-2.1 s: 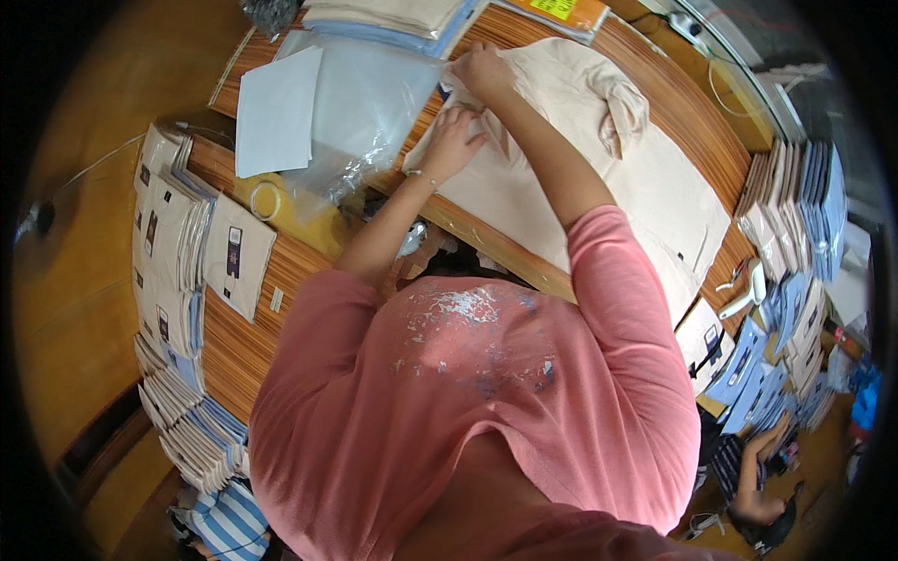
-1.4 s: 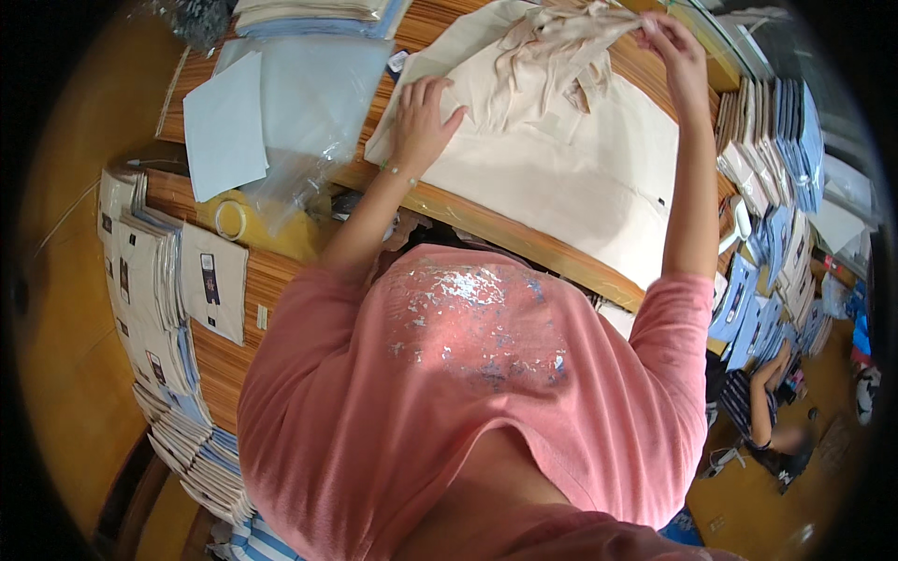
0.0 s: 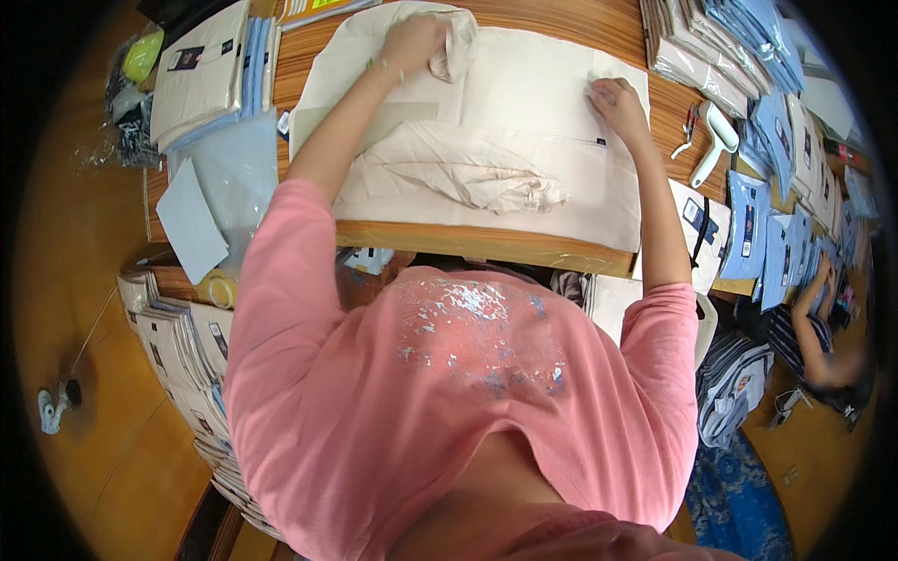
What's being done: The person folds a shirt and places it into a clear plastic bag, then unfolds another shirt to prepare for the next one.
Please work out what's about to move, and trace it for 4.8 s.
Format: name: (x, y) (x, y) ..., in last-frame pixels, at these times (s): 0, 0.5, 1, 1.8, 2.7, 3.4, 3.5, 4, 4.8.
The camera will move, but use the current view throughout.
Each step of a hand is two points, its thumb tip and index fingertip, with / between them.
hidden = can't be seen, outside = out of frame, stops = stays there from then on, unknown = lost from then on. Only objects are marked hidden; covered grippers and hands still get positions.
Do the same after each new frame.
cream long-sleeved shirt: (477, 133) (491, 134) (478, 173) (490, 174) (488, 172) (475, 172) (470, 170) (470, 169) (450, 171)
small thread snips: (688, 132) (688, 132) (688, 132) (688, 132) (688, 132) (688, 132) (688, 132) (638, 134) (524, 152)
left hand: (437, 45)/(444, 20) (378, 18)/(364, 20) (365, 173)/(350, 163) (437, 184)/(438, 174) (515, 214)/(503, 216) (419, 186)/(417, 181) (410, 199)/(409, 193) (430, 187)/(430, 167) (431, 186)/(426, 181)
right hand: (599, 95)/(600, 85) (646, 91)/(643, 81) (654, 220)/(649, 199) (652, 186)/(649, 174) (565, 207)/(567, 202) (567, 206)/(570, 200) (568, 207)/(571, 200) (665, 111)/(678, 113) (524, 160)/(532, 142)

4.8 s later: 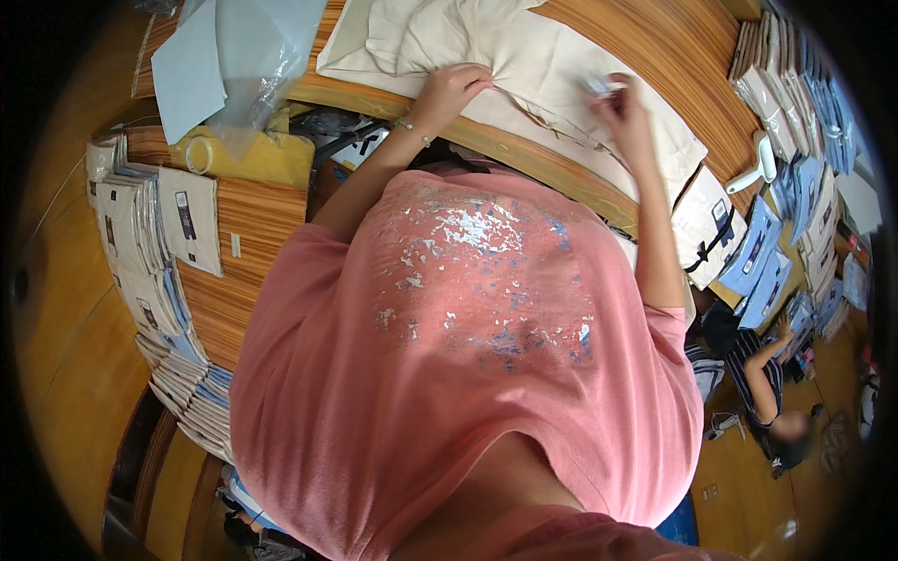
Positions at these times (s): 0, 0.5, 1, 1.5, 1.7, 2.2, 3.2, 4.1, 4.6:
small thread snips: (603, 88) (503, 99) (498, 96) (498, 97) (498, 96) (502, 93) (746, 144) stops
left hand: (493, 84)/(488, 78) (483, 91)/(480, 85) (485, 93)/(483, 88) (485, 93)/(483, 88) (485, 94)/(484, 89) (485, 95)/(484, 89) (446, 79)/(457, 70) (454, 46)/(427, 59) (407, 7)/outside
right hand: (597, 97)/(609, 84) (511, 112)/(523, 99) (502, 113)/(515, 102) (501, 111)/(515, 102) (501, 110)/(515, 100) (501, 108)/(514, 97) (699, 148)/(713, 139) (397, 176)/(394, 146) (649, 126)/(642, 124)

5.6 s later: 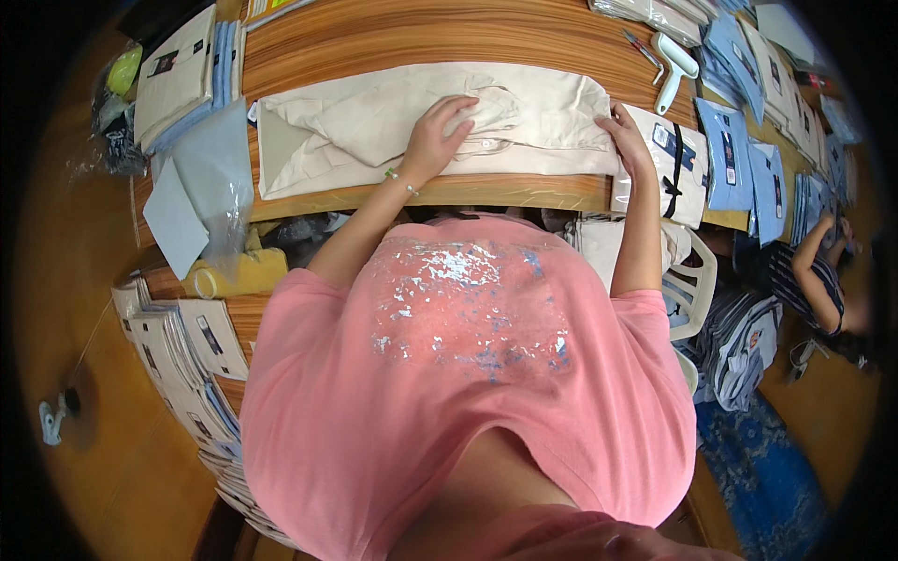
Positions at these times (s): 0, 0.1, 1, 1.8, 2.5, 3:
cream long-sleeved shirt: (442, 123) (434, 126) (381, 127) (453, 126) stops
left hand: (476, 122)/(473, 94) (464, 99)/(482, 99) (505, 162)/(487, 133) (378, 117)/(375, 111) (367, 103)/(371, 104) (358, 89)/(358, 98)
right hand: (595, 116)/(594, 101) (568, 113)/(568, 91) (517, 93)/(492, 93) (472, 64)/(481, 68) (458, 50)/(452, 44) (454, 48)/(462, 39)

